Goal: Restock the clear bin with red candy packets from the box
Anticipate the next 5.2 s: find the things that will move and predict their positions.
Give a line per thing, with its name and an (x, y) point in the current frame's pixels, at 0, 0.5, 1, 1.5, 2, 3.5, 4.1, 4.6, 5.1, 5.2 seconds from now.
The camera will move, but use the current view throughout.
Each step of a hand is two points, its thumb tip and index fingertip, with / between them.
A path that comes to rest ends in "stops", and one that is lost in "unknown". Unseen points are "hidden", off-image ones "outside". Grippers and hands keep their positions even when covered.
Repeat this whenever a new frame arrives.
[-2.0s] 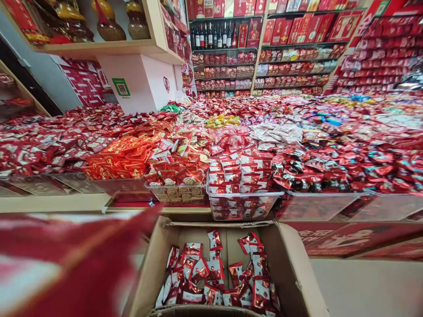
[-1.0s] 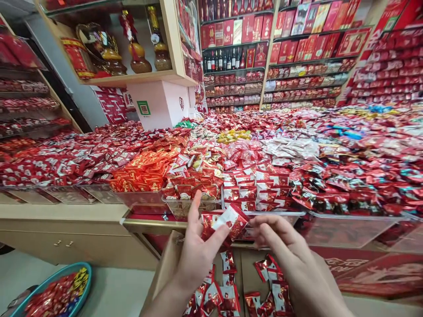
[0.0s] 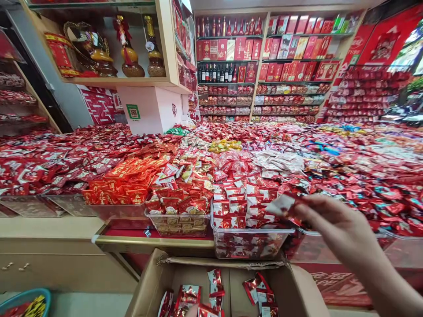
red and white candy packet: (283, 205) (262, 173) (261, 182) (261, 182) (261, 182) hidden hidden hidden hidden hidden
red and white candy packet: hidden hidden (219, 295) (242, 257) (238, 249) (252, 178) (254, 179) (256, 180) stops
right hand: (297, 211)/(297, 202) (264, 170)/(266, 171) (267, 179)/(265, 178) (246, 243)/(252, 254) (251, 251)/(250, 242) (265, 176)/(258, 176) (266, 178)/(261, 177) (268, 177)/(262, 177) (271, 179)/(266, 179) (272, 181)/(266, 181)

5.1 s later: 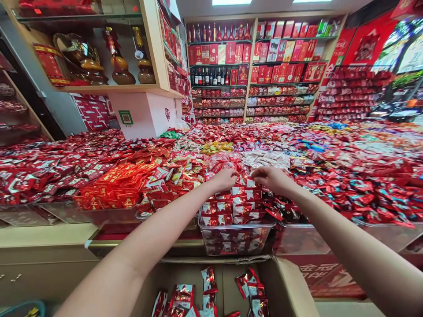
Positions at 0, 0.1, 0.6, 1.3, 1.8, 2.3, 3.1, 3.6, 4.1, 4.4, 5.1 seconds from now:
red and white candy packet: (245, 181) (245, 181) (243, 182) (230, 181) (230, 181) (230, 181) (230, 181) (230, 181) hidden hidden hidden
red and white candy packet: hidden hidden hidden hidden hidden outside (213, 276) (208, 312) (224, 197) (220, 210) (231, 208)
left hand: (236, 178)/(241, 178) (236, 177)/(241, 176) (239, 174)/(238, 176) (210, 224)/(218, 220) outside outside/(207, 302) (210, 286)/(208, 266) (213, 316)/(217, 311) (191, 245)/(197, 237) (214, 214)/(220, 202) (224, 217)/(229, 214)
right hand: (256, 179)/(252, 179) (256, 180)/(251, 180) (252, 177)/(244, 176) (249, 262)/(254, 266) unknown

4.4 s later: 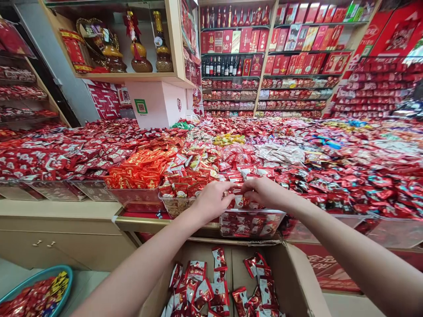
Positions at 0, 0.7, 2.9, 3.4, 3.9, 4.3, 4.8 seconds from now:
red and white candy packet: (238, 193) (248, 192) hidden hidden hidden hidden hidden
red and white candy packet: hidden hidden hidden hidden (232, 238) (230, 227) (232, 239)
left hand: (234, 195)/(239, 185) (241, 199)/(246, 198) unknown
right hand: (247, 194)/(242, 196) (257, 193)/(254, 193) unknown

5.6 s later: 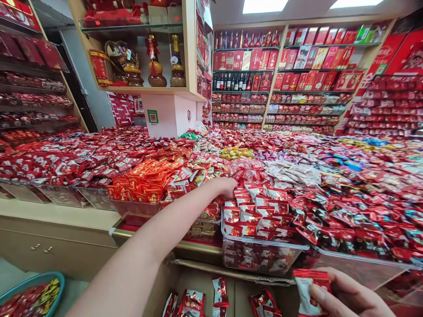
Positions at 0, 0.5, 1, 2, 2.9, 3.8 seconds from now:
red and white candy packet: hidden hidden (307, 254) (242, 175) (238, 171) (232, 181)
left hand: (231, 200)/(237, 193) (227, 195)/(229, 194) (227, 193)/(227, 193) (228, 194)/(230, 194) (224, 193)/(229, 195) (225, 189)/(227, 187)

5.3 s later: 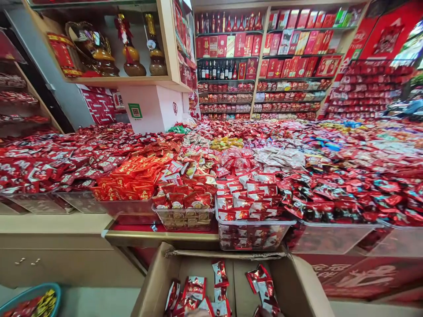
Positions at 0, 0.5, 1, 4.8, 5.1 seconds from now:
red and white candy packet: hidden hidden (237, 301) (261, 155) (241, 154)

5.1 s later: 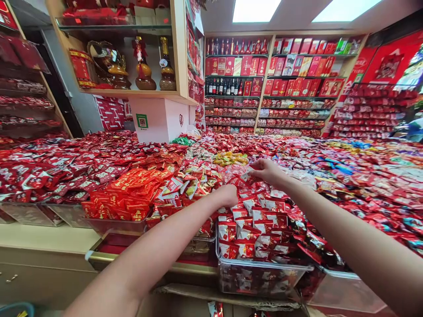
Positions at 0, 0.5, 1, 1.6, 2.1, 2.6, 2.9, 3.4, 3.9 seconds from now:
red and white candy packet: (247, 174) (236, 178) (236, 183) (245, 187) (250, 198) (259, 198) (262, 193) (255, 199) (259, 201)
left hand: (236, 201)/(238, 197) (233, 195)/(235, 194) (233, 190)/(235, 184) (241, 193)/(238, 192) (245, 194)/(242, 195) (258, 193)/(250, 200) (252, 190)/(249, 194) (237, 204)/(244, 198) (247, 203)/(248, 204)
right hand: (249, 173)/(252, 168) (236, 180)/(236, 176) (240, 191)/(236, 192) (256, 191)/(253, 191) (265, 193)/(258, 191) (272, 195)/(267, 193) (274, 190)/(276, 195) (276, 202)/(269, 200) (275, 203)/(267, 199)

